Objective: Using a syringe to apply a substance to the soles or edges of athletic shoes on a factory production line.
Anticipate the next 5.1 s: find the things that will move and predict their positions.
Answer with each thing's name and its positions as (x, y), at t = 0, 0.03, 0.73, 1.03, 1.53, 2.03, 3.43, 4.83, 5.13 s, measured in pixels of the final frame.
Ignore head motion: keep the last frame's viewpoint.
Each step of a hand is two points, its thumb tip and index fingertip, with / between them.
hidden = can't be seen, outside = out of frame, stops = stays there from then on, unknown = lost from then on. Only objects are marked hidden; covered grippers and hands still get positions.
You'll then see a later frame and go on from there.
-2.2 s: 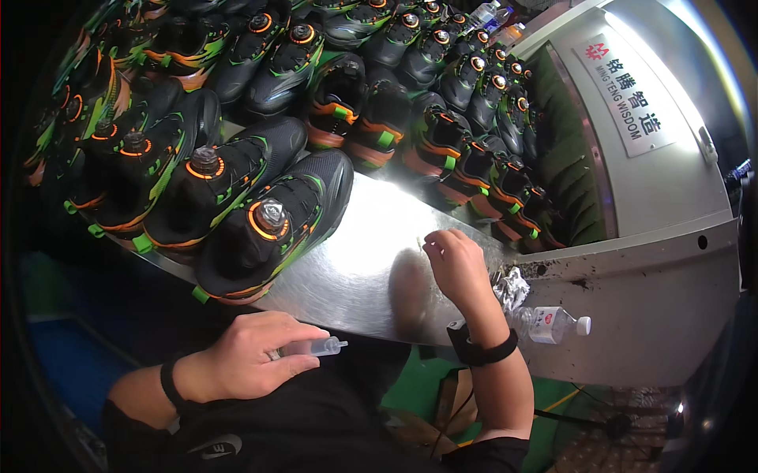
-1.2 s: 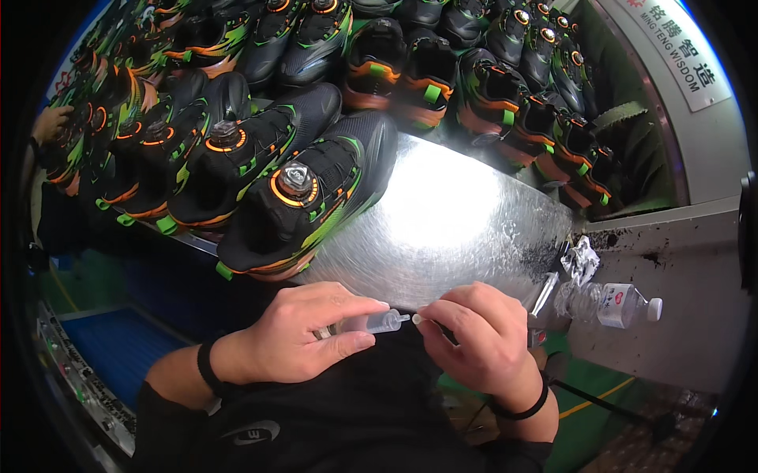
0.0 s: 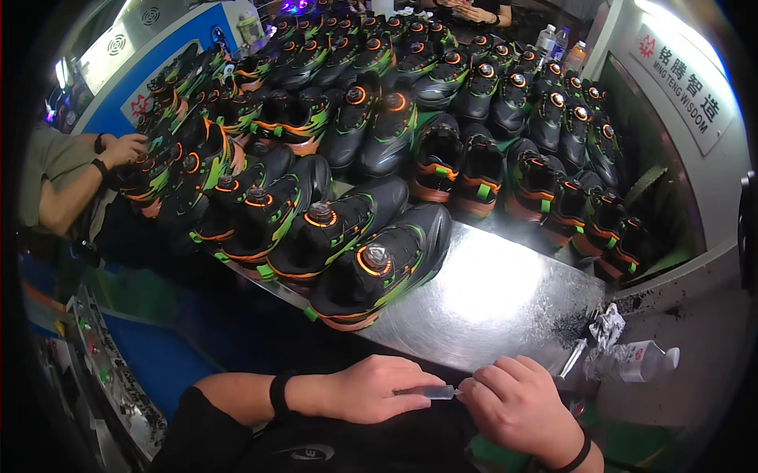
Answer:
clear plastic syringe: (420, 393) (421, 393) (428, 373) (459, 337) (414, 314) (418, 313) (415, 335) (475, 317) (506, 309)
small dispensing needle tip: (457, 391) (458, 391) (471, 371) (498, 319) (436, 263) (441, 300) (446, 340) (494, 289) (529, 284)
left hand: (426, 405)/(442, 384) (426, 406)/(442, 384) (432, 386)/(449, 361) (457, 348)/(480, 331) (437, 332)/(459, 301) (444, 333)/(441, 321) (442, 338)/(436, 337) (496, 351)/(534, 323) (525, 342)/(541, 352)
right hand: (469, 398)/(473, 391) (470, 398)/(473, 391) (477, 388)/(481, 370) (476, 392)/(487, 374) (554, 394)/(525, 305) (493, 424)/(500, 310) (425, 422)/(466, 346) (445, 342)/(439, 330) (469, 335)/(456, 324)

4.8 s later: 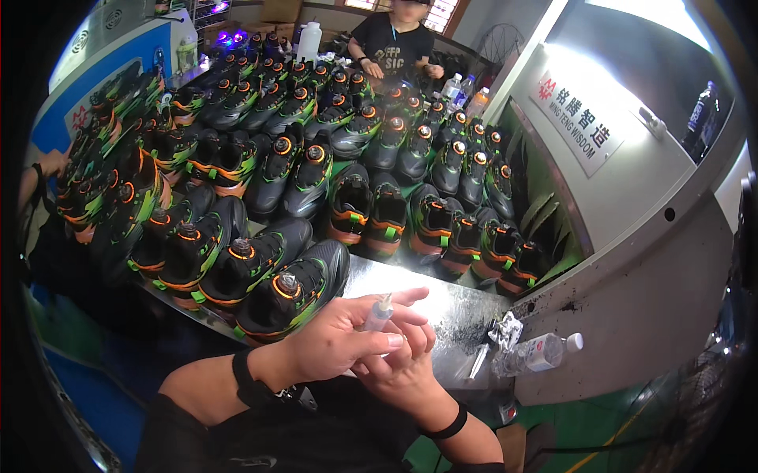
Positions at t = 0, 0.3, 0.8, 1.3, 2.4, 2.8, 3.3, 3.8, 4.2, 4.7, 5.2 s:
clear plastic syringe: (374, 324) (396, 316) (406, 330) (401, 332) (447, 354) (445, 368) (428, 359) (442, 362) (440, 357) (444, 358) (454, 341)
small dispensing needle tip: (386, 300) (412, 294) (425, 310) (421, 308) hidden hidden hidden hidden (446, 323) (439, 323) (449, 314)
left hand: (393, 343)/(422, 321) (413, 332)/(430, 340) (424, 353)/(445, 345) (418, 352)/(443, 346) (282, 372)/(287, 337) (230, 333)/(220, 295) (104, 382)/(77, 251) (113, 327)/(111, 197) (157, 349)/(145, 239) (201, 383)/(191, 280) (258, 353)/(246, 315)
right hand: (355, 352)/(347, 339) (374, 344)/(360, 332) (375, 354)/(376, 341) (372, 358)/(370, 348) (446, 384)/(456, 382) (445, 375)/(451, 364) (428, 378)/(432, 363) (437, 387)/(444, 371) (433, 383)/(437, 367) (443, 377)/(450, 369) (450, 367)/(457, 360)

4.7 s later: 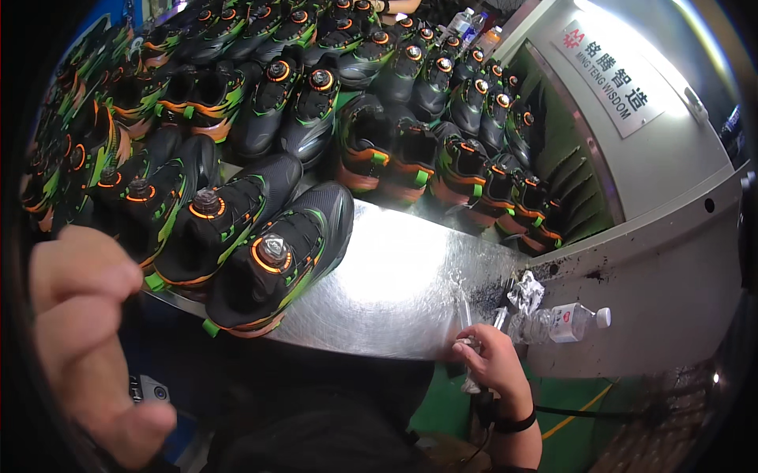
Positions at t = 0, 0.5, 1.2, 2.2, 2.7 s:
clear plastic syringe: (465, 331) (478, 311) (491, 302) stops
small dispensing needle tip: (459, 287) (473, 277) (483, 266) stops
left hand: (171, 445)/(102, 300) (240, 341)/(220, 292) (240, 338)/(219, 303) (231, 297)/(233, 249) (236, 293)/(240, 243)
right hand: (457, 346)/(464, 337) (465, 335)/(473, 328) (442, 337)/(446, 330) (640, 450)/(719, 333) (558, 400)/(591, 373)

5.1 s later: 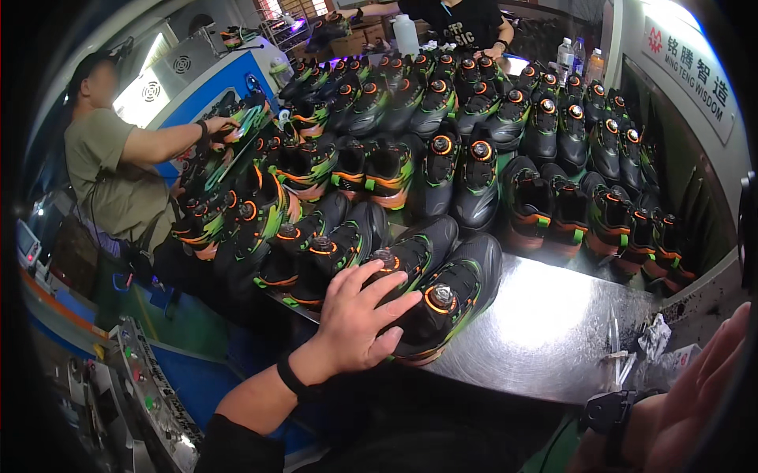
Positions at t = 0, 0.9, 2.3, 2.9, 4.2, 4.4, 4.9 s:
left hand: (402, 331)/(414, 295) (400, 330)/(412, 294) (393, 335)/(401, 300) stops

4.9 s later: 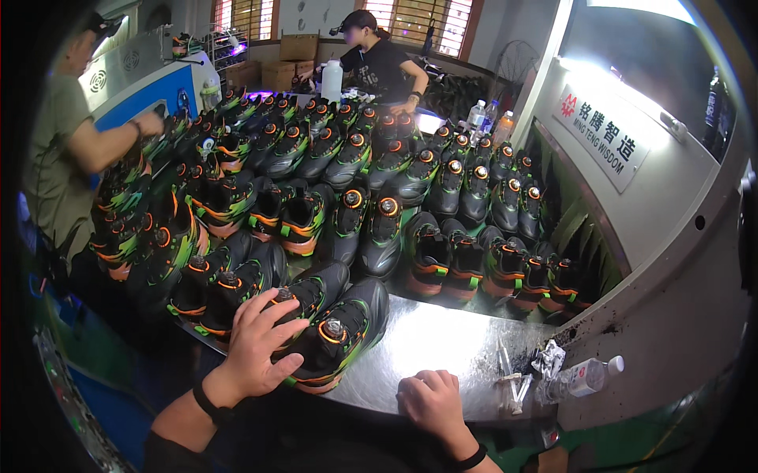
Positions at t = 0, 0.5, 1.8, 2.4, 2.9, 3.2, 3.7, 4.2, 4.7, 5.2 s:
black sneaker with green and orange trim: (339, 335) (339, 335) (339, 335) (339, 335) (335, 334) (335, 334) (332, 344) (332, 342) (329, 349) (329, 349)
left hand: (305, 359)/(301, 329) outside (383, 451)/(371, 455) (296, 337)/(307, 304) (294, 341)/(311, 315) (292, 340)/(312, 315) (281, 337)/(288, 328) (281, 339)/(279, 328) (276, 347)/(299, 323) (400, 433)/(394, 423)

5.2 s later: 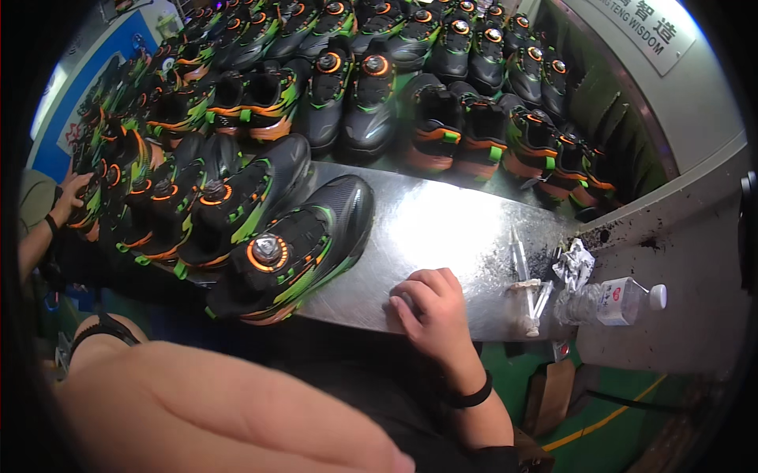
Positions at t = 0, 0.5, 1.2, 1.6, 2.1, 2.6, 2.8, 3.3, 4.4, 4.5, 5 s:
clear plastic syringe: (523, 280) (523, 280) (523, 280) (523, 280) (523, 280) (523, 280) (523, 280) (523, 280) (520, 287) (516, 298) (505, 331)
small dispensing needle tip: (515, 235) (515, 235) (515, 235) (515, 235) (515, 235) (515, 235) (515, 235) (515, 235) (518, 238) (519, 243) (496, 276)
black sneaker with green and orange trim: (294, 251) (294, 251) (294, 251) (294, 251) (294, 251) (294, 251) (294, 251) (323, 244) (311, 272) (311, 284) (316, 293)
left hand: (287, 461)/(288, 429) (286, 412)/(270, 389) (227, 368)/(206, 364) (207, 360)/(184, 367) (112, 372)/(106, 390) (182, 448)/(144, 394) (267, 263)/(273, 242) (277, 295)/(298, 226) (260, 317)/(280, 252) (258, 328)/(272, 258) (263, 341)/(278, 271)
right hand: (399, 302)/(403, 294) (400, 300)/(402, 293) (408, 300)/(408, 295) (406, 300)/(405, 296) (408, 296)/(410, 290) (402, 293)/(407, 286) (415, 308)/(423, 309) (520, 316)/(530, 296) (504, 356)/(518, 285) (486, 371)/(522, 289) (514, 442)/(516, 326)

